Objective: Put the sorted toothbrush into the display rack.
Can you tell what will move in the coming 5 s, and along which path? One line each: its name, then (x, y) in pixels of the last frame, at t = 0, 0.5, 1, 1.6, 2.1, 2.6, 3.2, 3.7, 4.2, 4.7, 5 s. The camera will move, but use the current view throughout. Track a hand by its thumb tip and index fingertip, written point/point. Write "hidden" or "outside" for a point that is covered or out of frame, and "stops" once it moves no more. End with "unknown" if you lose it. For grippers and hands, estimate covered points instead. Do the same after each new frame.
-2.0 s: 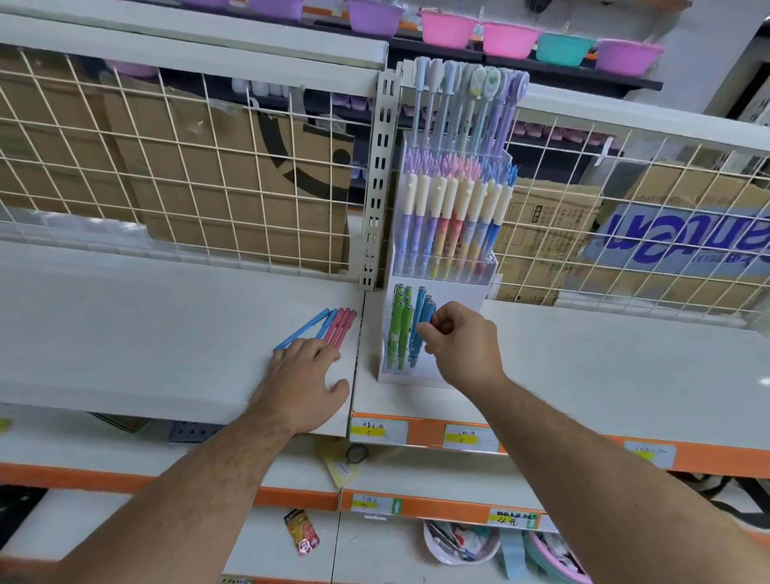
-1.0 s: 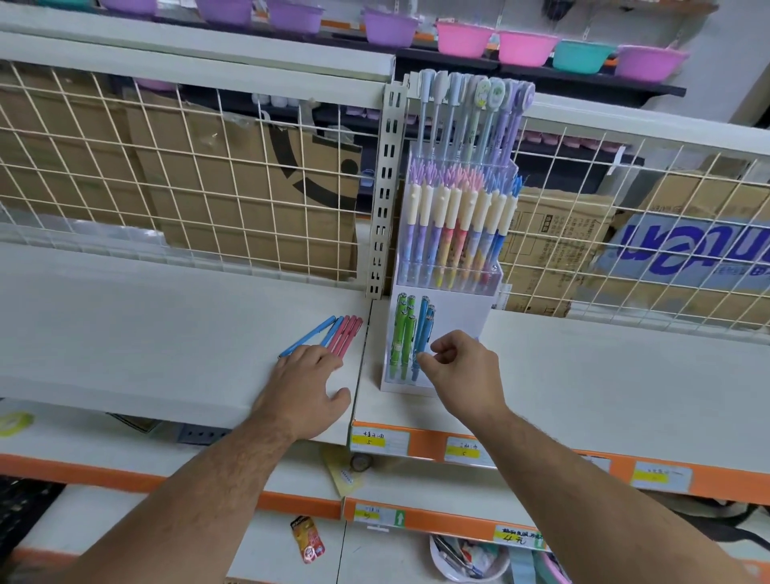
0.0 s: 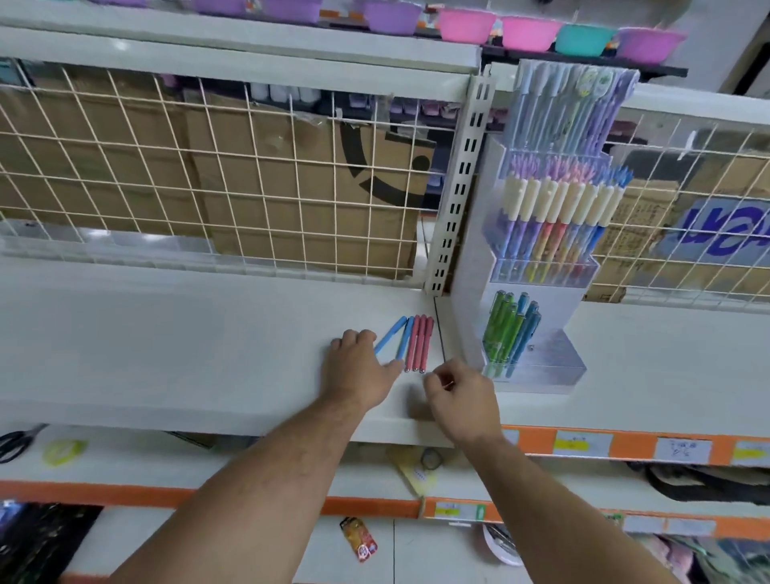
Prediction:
blue pen-like toothbrush: (404, 340) (395, 337) (395, 335) (479, 349) (565, 356) (549, 310) (527, 334) (525, 336) (531, 335) stops
blue pen-like toothbrush: (389, 336) (385, 331) (387, 330) (481, 355) (526, 363) (509, 360) (503, 364) (504, 365) (519, 366) (582, 333) (568, 326)
left hand: (400, 355)/(373, 335) (384, 345)/(369, 343) (372, 349)/(367, 346) (459, 387)/(466, 394) (502, 381)/(504, 387) (489, 380)/(493, 387) (490, 383)/(491, 386) (492, 385)/(492, 388) (494, 389)/(503, 393) (474, 403)/(463, 399) (475, 403)/(465, 397)
right hand: (432, 373)/(431, 380) (431, 370)/(431, 380) (429, 368)/(431, 382) (466, 370)/(481, 388) (567, 352)/(578, 366) (550, 301)/(555, 307) (525, 331)/(529, 333) (529, 339)/(532, 328) (503, 377)/(511, 380) (569, 320)/(580, 330) (558, 313)/(567, 324)

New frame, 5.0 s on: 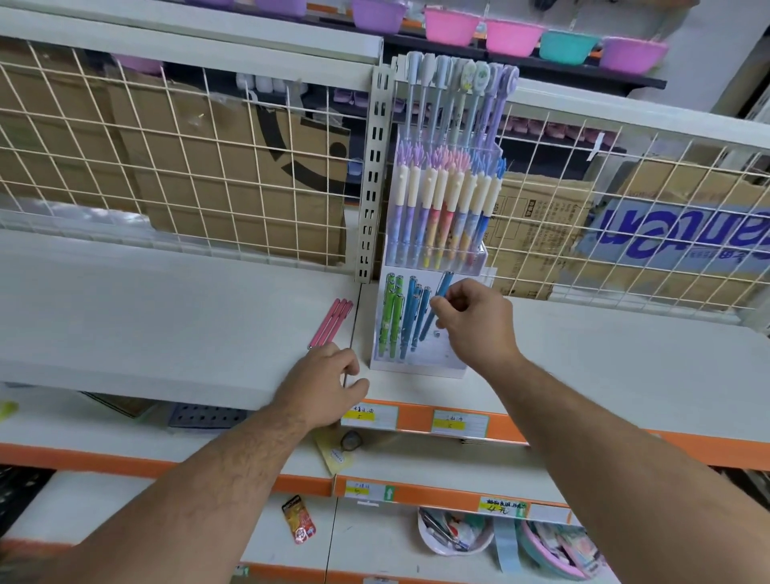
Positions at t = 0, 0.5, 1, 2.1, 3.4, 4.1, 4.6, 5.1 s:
blue pen-like toothbrush: (436, 306) (426, 313) (422, 327) stops
red pen-like toothbrush: (339, 324) (339, 324) (339, 324) (339, 324) (340, 321) (371, 331) (430, 335) (463, 307)
red pen-like toothbrush: (333, 323) (333, 323) (333, 323) (333, 323) (335, 318) (365, 328) (419, 335) (407, 344)
red pen-like toothbrush: (326, 323) (326, 323) (326, 323) (326, 323) (330, 315) (356, 329) (411, 338) (398, 347)
left hand: (365, 381)/(357, 374) (367, 380)/(357, 372) (366, 381)/(357, 372) (364, 383)/(358, 375) (313, 341)/(313, 323) (342, 356)/(347, 364) (414, 379)/(418, 375) (411, 376)/(413, 369)
right hand: (437, 296)/(442, 306) (431, 302)/(435, 308) (425, 319)/(428, 324) (399, 366)/(402, 371) (335, 361)/(343, 374) (345, 344)/(347, 352) (418, 356)/(432, 354) (466, 306)/(468, 309)

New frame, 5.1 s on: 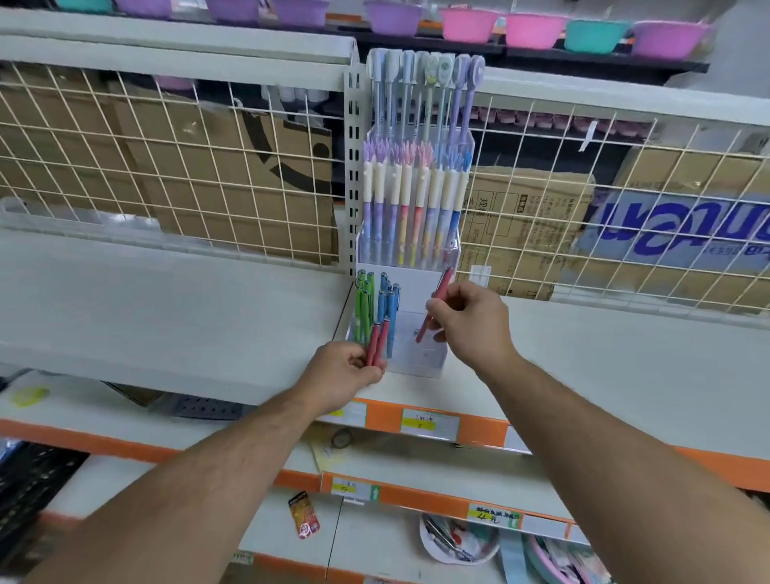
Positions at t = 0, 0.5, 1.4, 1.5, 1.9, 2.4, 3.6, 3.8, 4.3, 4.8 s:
red pen-like toothbrush: (434, 305) (413, 292) (407, 291) (408, 290) (404, 308) stops
red pen-like toothbrush: (381, 342) (370, 343) (370, 342) (370, 342) (371, 341) (371, 341) (416, 293) (411, 302) (405, 316) (400, 319)
right hand: (434, 303)/(437, 306) (415, 289)/(417, 291) (409, 285)/(411, 289) (409, 285)/(412, 290) (403, 305)/(408, 309) (408, 308)/(412, 308) (416, 290)/(422, 291) (412, 299)/(417, 301) (405, 315)/(411, 316) (404, 331)/(406, 335)

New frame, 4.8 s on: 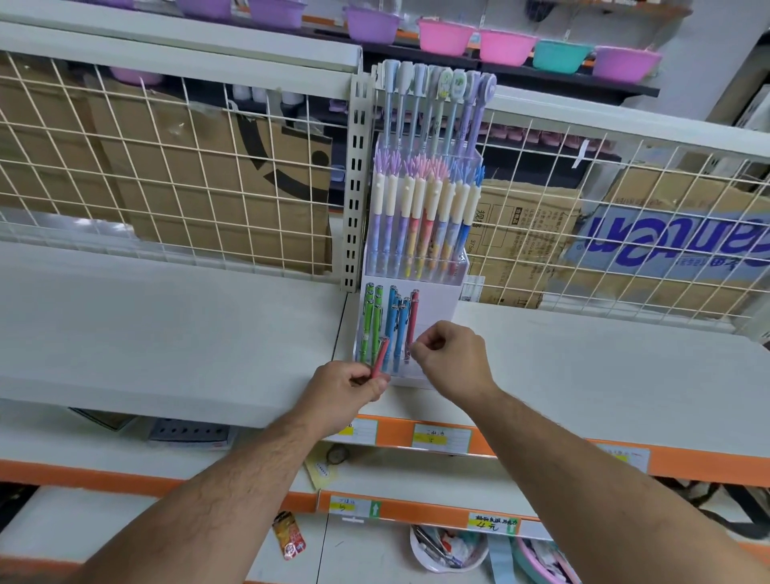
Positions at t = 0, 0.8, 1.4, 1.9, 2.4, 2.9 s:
red pen-like toothbrush: (380, 358) (431, 320) (415, 335) (415, 339) stops
left hand: (385, 380)/(389, 380) (337, 385)/(332, 367) stops
right hand: (414, 344)/(417, 349) (438, 311)/(437, 317) (422, 328)/(421, 332) (421, 334)/(419, 336) (421, 342)/(427, 339) (408, 372)/(422, 356)

